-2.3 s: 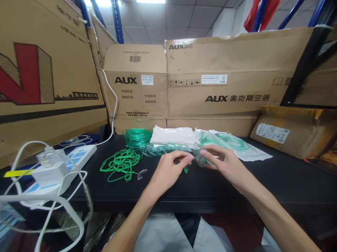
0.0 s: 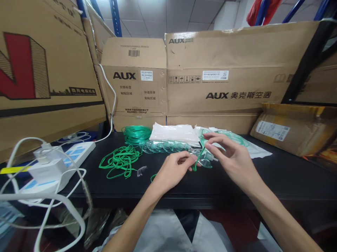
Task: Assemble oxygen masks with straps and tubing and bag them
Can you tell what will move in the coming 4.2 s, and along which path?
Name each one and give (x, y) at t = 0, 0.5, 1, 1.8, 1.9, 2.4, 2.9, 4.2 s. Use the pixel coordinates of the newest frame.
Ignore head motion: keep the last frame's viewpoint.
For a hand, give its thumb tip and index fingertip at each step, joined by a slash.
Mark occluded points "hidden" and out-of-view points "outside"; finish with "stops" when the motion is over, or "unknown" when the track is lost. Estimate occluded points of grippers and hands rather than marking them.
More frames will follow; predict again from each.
clear oxygen mask: (203, 160) (204, 162) (193, 153) (196, 157) (197, 157) (200, 160) (210, 156) (222, 159)
green elastic strap: (195, 165) (196, 168) (187, 162) (178, 164) (178, 164) (182, 166) (186, 169) (189, 165)
left hand: (197, 156)/(200, 167) (197, 159)/(197, 170) (189, 151)/(189, 159) (169, 157)/(171, 159) (170, 160)/(171, 160) (167, 166)/(172, 165) (165, 167)/(170, 167) (170, 144)/(172, 146)
right hand: (207, 145)/(206, 147) (224, 135)/(222, 135) (200, 164)/(199, 166) (196, 160)/(193, 151) (196, 160)/(194, 153) (200, 164)/(197, 158) (210, 160)/(208, 153) (222, 163)/(216, 155)

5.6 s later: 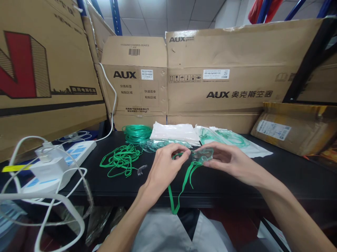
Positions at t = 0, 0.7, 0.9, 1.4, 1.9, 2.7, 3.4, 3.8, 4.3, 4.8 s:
clear oxygen mask: (202, 155) (202, 156) (202, 156) (204, 157) (203, 161) (203, 166) (195, 169) (193, 168) (192, 170) (190, 157)
green elastic strap: (180, 195) (195, 197) (196, 196) (195, 198) (193, 197) (188, 164) (188, 162) (188, 158) (185, 162) (190, 146)
left hand: (189, 152)/(191, 154) (189, 155)/(192, 157) (190, 154)/(192, 155) (192, 153)/(193, 154) (194, 155)/(194, 156) (180, 158)/(186, 145) (194, 162)/(195, 159) (190, 161)/(192, 157) (191, 161)/(192, 159) (188, 149)/(188, 145)
right hand: (205, 163)/(197, 152) (203, 163)/(195, 152) (202, 162)/(195, 152) (207, 146)/(197, 146) (198, 151)/(194, 149) (202, 153)/(204, 158) (202, 155)/(201, 159) (215, 146)/(215, 150) (199, 155)/(198, 155) (193, 153)/(194, 156)

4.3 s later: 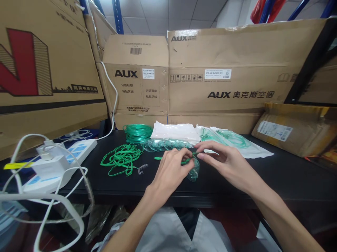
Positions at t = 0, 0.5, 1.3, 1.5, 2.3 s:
clear oxygen mask: (193, 169) (191, 156) (196, 151) (197, 153) (194, 158)
green elastic strap: (186, 162) (191, 145) (190, 155) (189, 157) (174, 164)
left hand: (192, 160)/(193, 158) (189, 149)/(189, 144) (191, 148)/(191, 153) (192, 151)/(190, 151) (146, 132)/(144, 129)
right hand: (201, 155)/(199, 155) (194, 153)/(195, 156) (193, 153)/(196, 146) (194, 152)/(197, 144) (193, 165)/(191, 156)

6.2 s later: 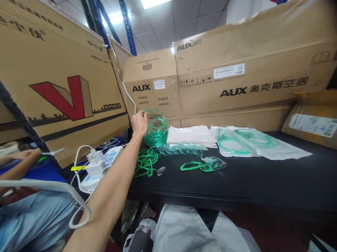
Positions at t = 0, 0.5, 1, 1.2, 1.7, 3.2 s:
coiled green oxygen tubing: (155, 126) (154, 126) (150, 115) (150, 114) (150, 119) (147, 83)
left hand: (147, 113)/(148, 113) (146, 113)/(146, 115) (138, 105)/(140, 106) (137, 105)/(139, 105) (138, 108)/(140, 108) (128, 79)/(130, 80)

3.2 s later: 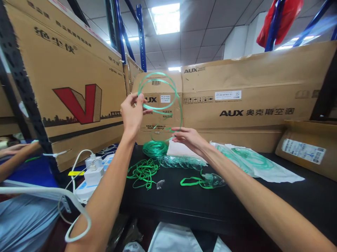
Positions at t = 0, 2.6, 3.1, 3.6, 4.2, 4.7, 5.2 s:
clear oxygen mask: (215, 180) (276, 190) hidden hidden hidden (260, 181) (260, 181)
green elastic strap: (194, 182) (257, 204) hidden hidden (249, 188) stops
coiled green oxygen tubing: (160, 99) (197, 187) (203, 193) (202, 193) (196, 196) (192, 195) (200, 198)
left hand: (144, 94)/(145, 95) (218, 223)/(209, 208) (225, 190)/(232, 194) (218, 170)/(224, 174) (226, 217)/(214, 203) (216, 224)/(213, 217) (200, 220)/(204, 227)
right hand: (174, 133)/(172, 130) (277, 185)/(277, 183) unknown

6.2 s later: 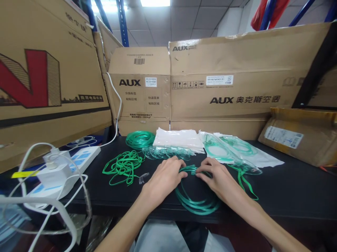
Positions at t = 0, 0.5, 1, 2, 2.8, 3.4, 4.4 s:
clear oxygen mask: (247, 168) (244, 161) (232, 163) (206, 168) (204, 170) (205, 169) (206, 172)
green elastic strap: (244, 182) (245, 183) (232, 183) (202, 182) (200, 185) (200, 185) (201, 189)
left hand: (187, 174)/(186, 169) (182, 171)/(181, 169) (182, 164)/(182, 163) (186, 166)/(190, 162) (191, 165)/(193, 167) (192, 164)/(196, 164) (188, 163)/(191, 165)
right hand: (198, 173)/(196, 175) (226, 154)/(227, 150) unknown

